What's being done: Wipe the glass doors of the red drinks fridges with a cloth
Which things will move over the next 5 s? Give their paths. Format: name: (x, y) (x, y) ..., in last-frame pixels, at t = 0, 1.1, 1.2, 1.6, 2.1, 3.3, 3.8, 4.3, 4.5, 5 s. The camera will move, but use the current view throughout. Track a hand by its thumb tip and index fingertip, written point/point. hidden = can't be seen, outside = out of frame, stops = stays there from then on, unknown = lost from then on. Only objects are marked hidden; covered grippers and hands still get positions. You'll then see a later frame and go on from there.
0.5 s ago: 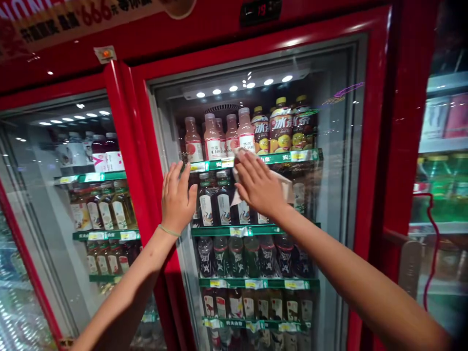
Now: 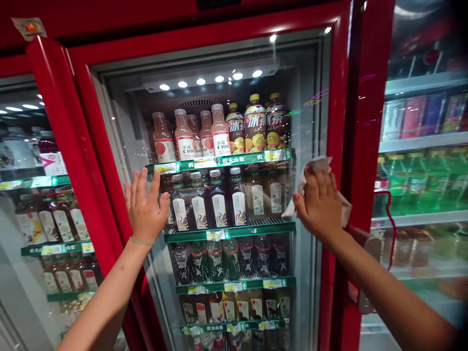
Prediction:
white cloth: (319, 196) (183, 226) (161, 219) (145, 240) (167, 220) (150, 221) (164, 201) (318, 171) (294, 228) (299, 232)
left hand: (167, 193)/(159, 172) (118, 235)/(111, 212) (115, 242)/(103, 222) (115, 250)/(95, 233) (122, 245)/(100, 230) (124, 244)/(108, 226) (127, 245)/(116, 226) (162, 224)/(153, 204) (211, 206)/(202, 185) (210, 197)/(203, 178)
right hand: (293, 196)/(307, 171) (162, 234)/(152, 211) (143, 226)/(126, 204) (139, 244)/(111, 227) (155, 220)/(143, 199) (145, 225)/(122, 206) (154, 212)/(130, 190) (287, 170)/(297, 140) (275, 229)/(270, 209) (272, 237)/(273, 216)

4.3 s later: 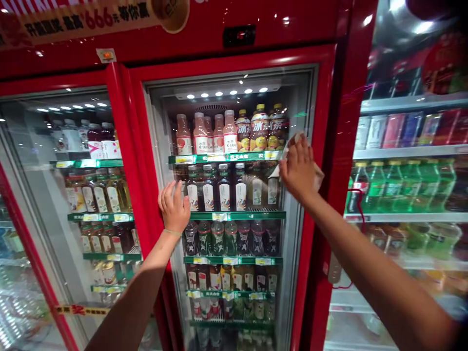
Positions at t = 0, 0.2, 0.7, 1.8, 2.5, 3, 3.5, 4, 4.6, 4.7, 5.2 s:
white cloth: (298, 167) (279, 206) (282, 210) (268, 151) (210, 148) (283, 103) (177, 106) (168, 187) (181, 108) (184, 103) (205, 185)
left hand: (186, 196)/(180, 183) (221, 187)/(216, 172) (220, 182)/(216, 167) (166, 167)/(166, 151) (161, 157)/(157, 138) (170, 158)/(168, 140) (129, 165)/(128, 149) (116, 171)/(118, 156) (142, 173)/(144, 158) (146, 172)/(148, 157) (168, 157)/(170, 142)
right hand: (277, 165)/(286, 144) (265, 208)/(262, 191) (263, 214)/(264, 197) (252, 147)/(264, 128) (202, 155)/(196, 136) (263, 92)/(279, 73) (151, 104)/(152, 79) (149, 195)/(142, 178) (154, 112)/(152, 90) (157, 108)/(157, 86) (196, 195)/(183, 181)

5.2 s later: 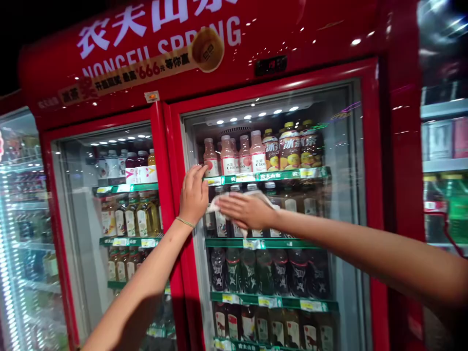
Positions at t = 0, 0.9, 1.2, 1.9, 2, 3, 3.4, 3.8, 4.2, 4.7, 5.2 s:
white cloth: (242, 210) (376, 107) (375, 114) (341, 119) (318, 126) (240, 181) (352, 168) (275, 194) (208, 218) (327, 200) (309, 225)
left hand: (206, 181)/(208, 166) (243, 144)/(239, 127) (245, 145)/(239, 129) (228, 144)/(226, 133) (224, 147)/(223, 135) (206, 175)/(209, 160) (231, 185)/(234, 170) (204, 193)/(209, 181) (180, 203)/(186, 190) (237, 208)/(243, 194) (224, 210)/(231, 197)
right hand: (233, 221)/(218, 206) (346, 109)/(349, 84) (346, 111)/(348, 86) (313, 119)/(316, 92) (292, 125)/(296, 101) (221, 185)/(215, 165) (327, 162)/(334, 135) (251, 186)/(260, 166) (193, 223)/(191, 206) (305, 199)/(311, 179) (286, 221)/(295, 202)

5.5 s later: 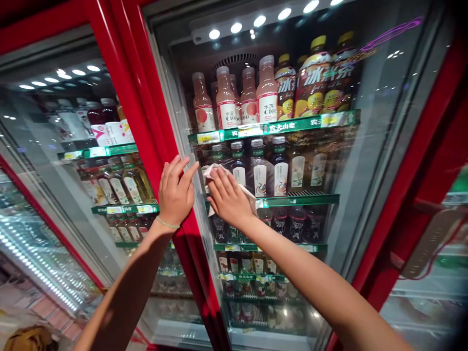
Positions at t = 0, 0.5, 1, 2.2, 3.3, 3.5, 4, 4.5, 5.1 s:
white cloth: (229, 192) (269, 199) (384, 205) (288, 224) (212, 193) (198, 113) (230, 204) (412, 112) (265, 223)
left hand: (188, 180)/(199, 163) (217, 178)/(223, 160) (254, 199)/(262, 183) (217, 211)/(224, 197) (169, 216)/(175, 200) (168, 209)/(173, 192) (193, 203)/(195, 184) (245, 183)/(249, 162) (238, 192)/(243, 174)
right hand: (210, 200)/(207, 179) (247, 206)/(242, 187) (354, 204)/(373, 182) (266, 230)/(262, 214) (195, 205)/(181, 186) (173, 129)/(159, 99) (210, 215)/(195, 198) (368, 111)/(389, 73) (254, 233)/(244, 214)

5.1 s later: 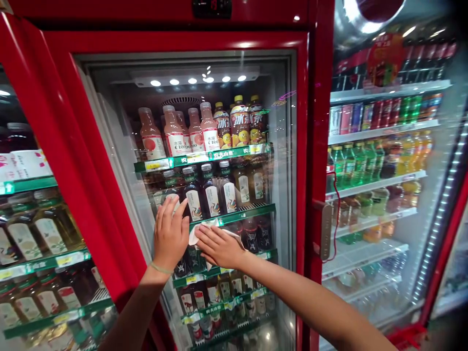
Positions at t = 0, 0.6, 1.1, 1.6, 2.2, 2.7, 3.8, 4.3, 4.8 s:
white cloth: (216, 243) (295, 192) (240, 185) (179, 183) (269, 114) (133, 123) (267, 108) (153, 186) (187, 222)
left hand: (186, 218)/(188, 200) (202, 219)/(205, 203) (163, 226)/(164, 207) (125, 224)/(119, 202) (143, 200)/(140, 179) (114, 202)/(107, 180) (173, 184)/(173, 165) (106, 220)/(103, 198) (123, 245)/(124, 223)
right hand: (206, 256)/(197, 238) (280, 194)/(289, 175) (218, 187)/(222, 165) (155, 196)/(144, 172) (247, 103)/(261, 85) (97, 131)/(87, 103) (243, 100)/(249, 75) (130, 204)/(109, 179) (171, 237)/(156, 220)

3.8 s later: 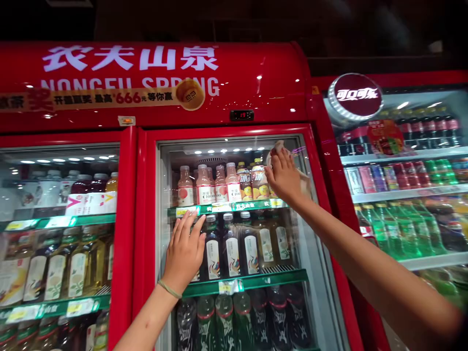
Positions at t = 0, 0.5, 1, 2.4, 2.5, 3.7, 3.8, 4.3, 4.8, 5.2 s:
white cloth: (286, 174) (185, 234) (208, 279) (333, 284) (341, 312) (290, 333) (330, 331) (283, 332) outside (212, 330)
left hand: (202, 234)/(206, 217) (142, 264)/(147, 241) (147, 297)/(154, 270) (249, 319)/(249, 293) (248, 331)/(249, 304) outside/(206, 323) outside/(219, 321) outside/(206, 336) outside outside
right hand: (265, 167)/(269, 150) (162, 250)/(154, 224) (191, 296)/(179, 271) (310, 282)/(310, 257) (316, 313)/(316, 287) (269, 339)/(264, 319) (303, 331)/(297, 310) (260, 329)/(261, 304) outside/(143, 350) (197, 347)/(183, 323)

